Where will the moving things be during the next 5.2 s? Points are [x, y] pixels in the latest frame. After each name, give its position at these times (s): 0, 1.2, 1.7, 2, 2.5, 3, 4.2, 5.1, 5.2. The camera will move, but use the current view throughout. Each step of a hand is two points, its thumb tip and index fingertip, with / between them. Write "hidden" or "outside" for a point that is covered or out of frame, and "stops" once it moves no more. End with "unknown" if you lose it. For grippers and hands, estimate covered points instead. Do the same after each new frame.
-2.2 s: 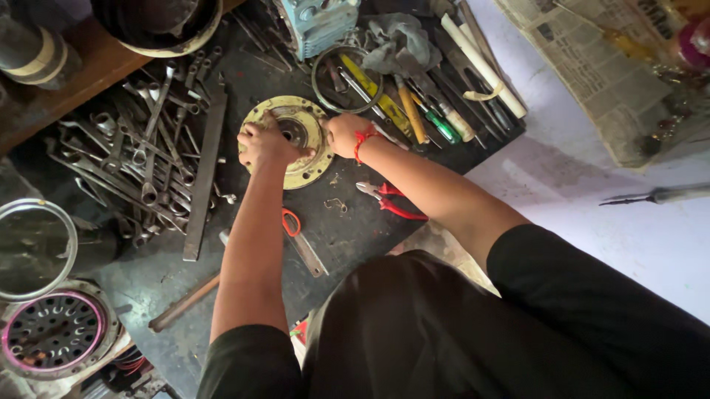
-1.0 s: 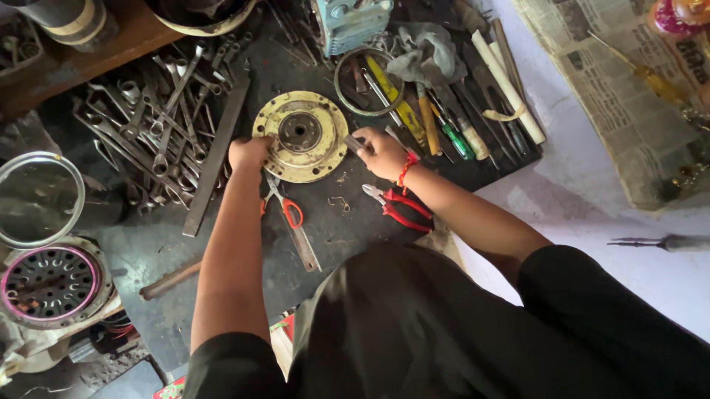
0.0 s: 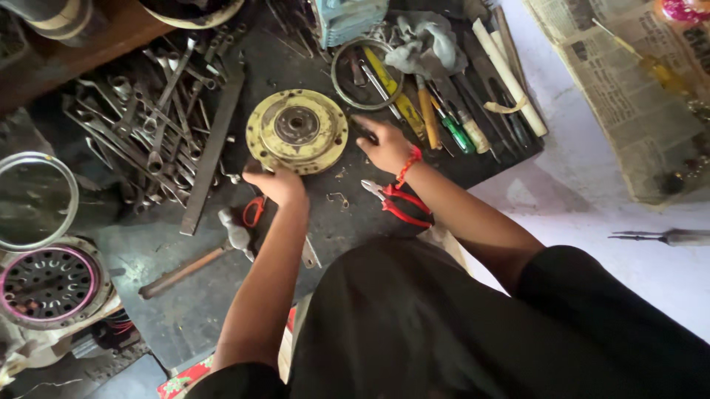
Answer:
round yellow metal flange plate: [296, 131] [317, 136] [319, 134] [317, 136] [320, 137] [316, 136] [320, 142] stops
small flat metal scraper: [369, 136] [352, 144] [352, 127] [350, 134] [353, 133] [351, 145] [357, 143] [349, 130] [353, 138]
orange-handled scissors: [259, 204] [300, 201] stops
left hand: [273, 159]/[252, 161] [344, 170]/[301, 101] [346, 167]/[302, 99] [344, 168]/[301, 101] [344, 171]/[302, 100] [342, 170]/[300, 100] [337, 180]/[321, 100] [335, 178]/[308, 100] [336, 179]/[308, 101]
right hand: [358, 141]/[355, 116] [359, 143]/[354, 134] [352, 130]/[343, 116] [354, 135]/[345, 123] [358, 135]/[346, 123] [355, 147]/[350, 141] [362, 150]/[355, 139] [354, 133]/[341, 121] [361, 143]/[347, 130]

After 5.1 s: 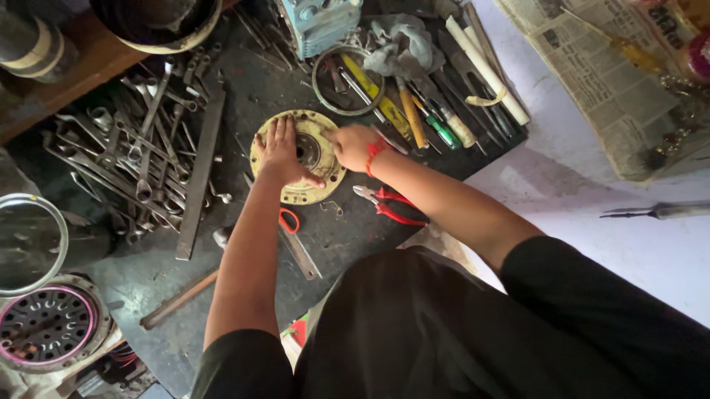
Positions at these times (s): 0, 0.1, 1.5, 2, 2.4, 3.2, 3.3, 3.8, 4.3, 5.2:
left hand: [321, 189]/[287, 115] [322, 190]/[287, 116] [315, 175]/[271, 114] [313, 174]/[271, 114] [312, 177]/[268, 118] [313, 175]/[270, 117] stops
right hand: [335, 143]/[321, 132] [343, 152]/[328, 141] [335, 148]/[324, 136] [339, 149]/[327, 139] [332, 155]/[322, 147] [331, 151]/[330, 152] [336, 157]/[331, 151] [337, 155]/[325, 146] [332, 153]/[318, 143] [331, 165]/[321, 155]

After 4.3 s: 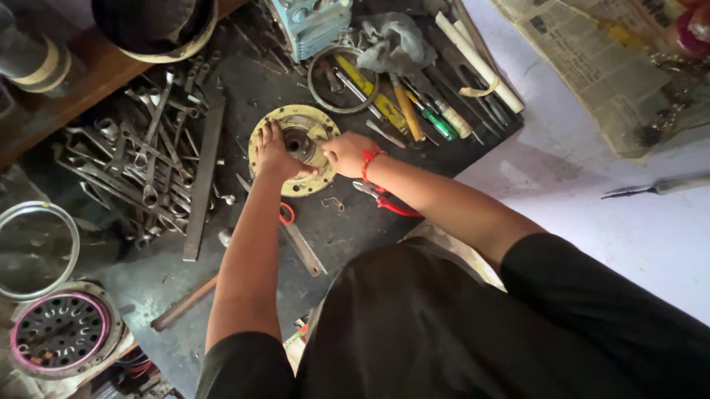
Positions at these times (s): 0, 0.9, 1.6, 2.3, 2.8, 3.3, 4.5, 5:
small flat metal scraper: [318, 143] [319, 151] [320, 153] [324, 152] [317, 130] [320, 148] [321, 145] [305, 137]
right hand: [330, 154]/[316, 144] [329, 165]/[319, 156] [325, 168]/[323, 163] [333, 169]/[327, 159] [319, 141]/[314, 136] [330, 163]/[319, 148] [332, 152]/[318, 147] [322, 149]/[304, 136]

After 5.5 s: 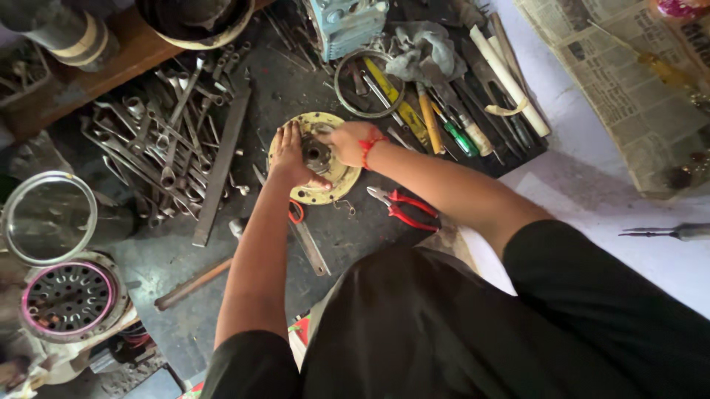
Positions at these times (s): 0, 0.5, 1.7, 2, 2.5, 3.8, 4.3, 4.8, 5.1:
round yellow metal flange plate: [316, 157] [314, 157] [314, 168] [315, 175] [321, 168] [315, 164] stops
small flat metal scraper: [319, 135] [330, 136] [345, 152] [343, 152] [354, 155] [334, 148] [334, 144] [339, 153] [341, 155]
left hand: [325, 190]/[289, 123] [325, 191]/[289, 123] [323, 203]/[318, 120] [323, 214]/[327, 134] [313, 206]/[328, 130] [333, 200]/[304, 121] stops
right hand: [333, 146]/[315, 138] [347, 141]/[327, 141] [355, 165]/[343, 153] [355, 164]/[341, 152] [362, 165]/[352, 154] [344, 157]/[330, 144] [345, 159]/[332, 145] [348, 161]/[335, 155] [350, 165]/[338, 156]

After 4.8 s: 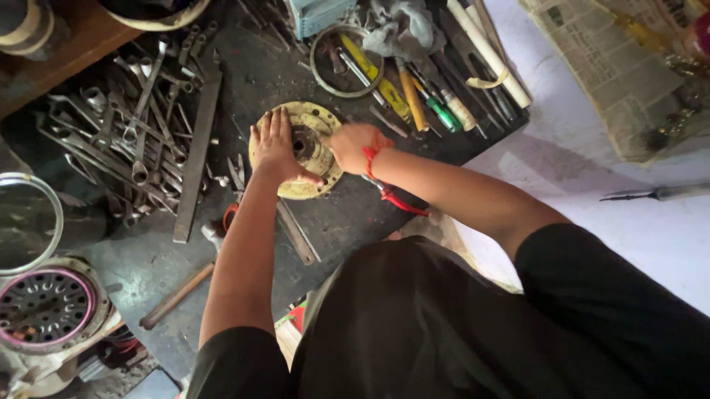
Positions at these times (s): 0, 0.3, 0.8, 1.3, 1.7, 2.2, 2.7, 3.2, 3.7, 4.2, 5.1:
small flat metal scraper: [324, 140] [326, 142] [323, 134] [322, 128] [320, 130] [317, 121] [310, 122] [311, 111] [329, 125] [315, 119] [315, 126]
right hand: [334, 147]/[320, 141] [337, 152]/[323, 143] [340, 145]/[316, 134] [333, 138]/[319, 127] [333, 140]/[317, 132] [333, 132]/[315, 123] [326, 132]/[308, 122] [323, 121]/[304, 109] [343, 136]/[327, 126] [331, 131]/[313, 118] [327, 137]/[307, 127]

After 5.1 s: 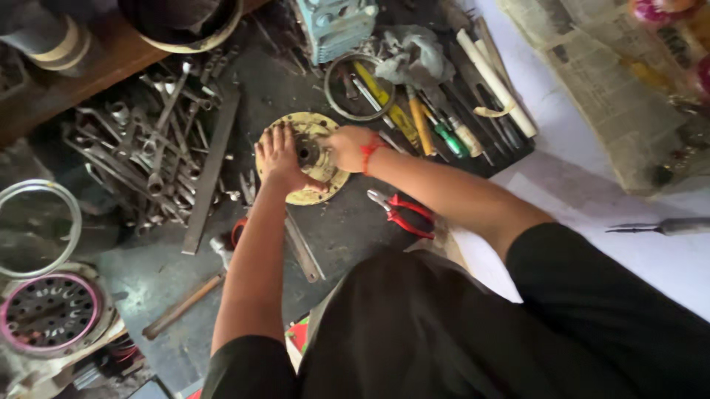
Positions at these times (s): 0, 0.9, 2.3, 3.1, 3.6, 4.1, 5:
small flat metal scraper: [323, 142] [300, 130] [325, 141] [326, 144] [323, 134] stops
right hand: [334, 153]/[315, 143] [319, 140]/[298, 131] [333, 152]/[321, 139] [335, 155]/[320, 143] [336, 147]/[319, 132] [335, 144]/[322, 132] [339, 142]/[324, 131]

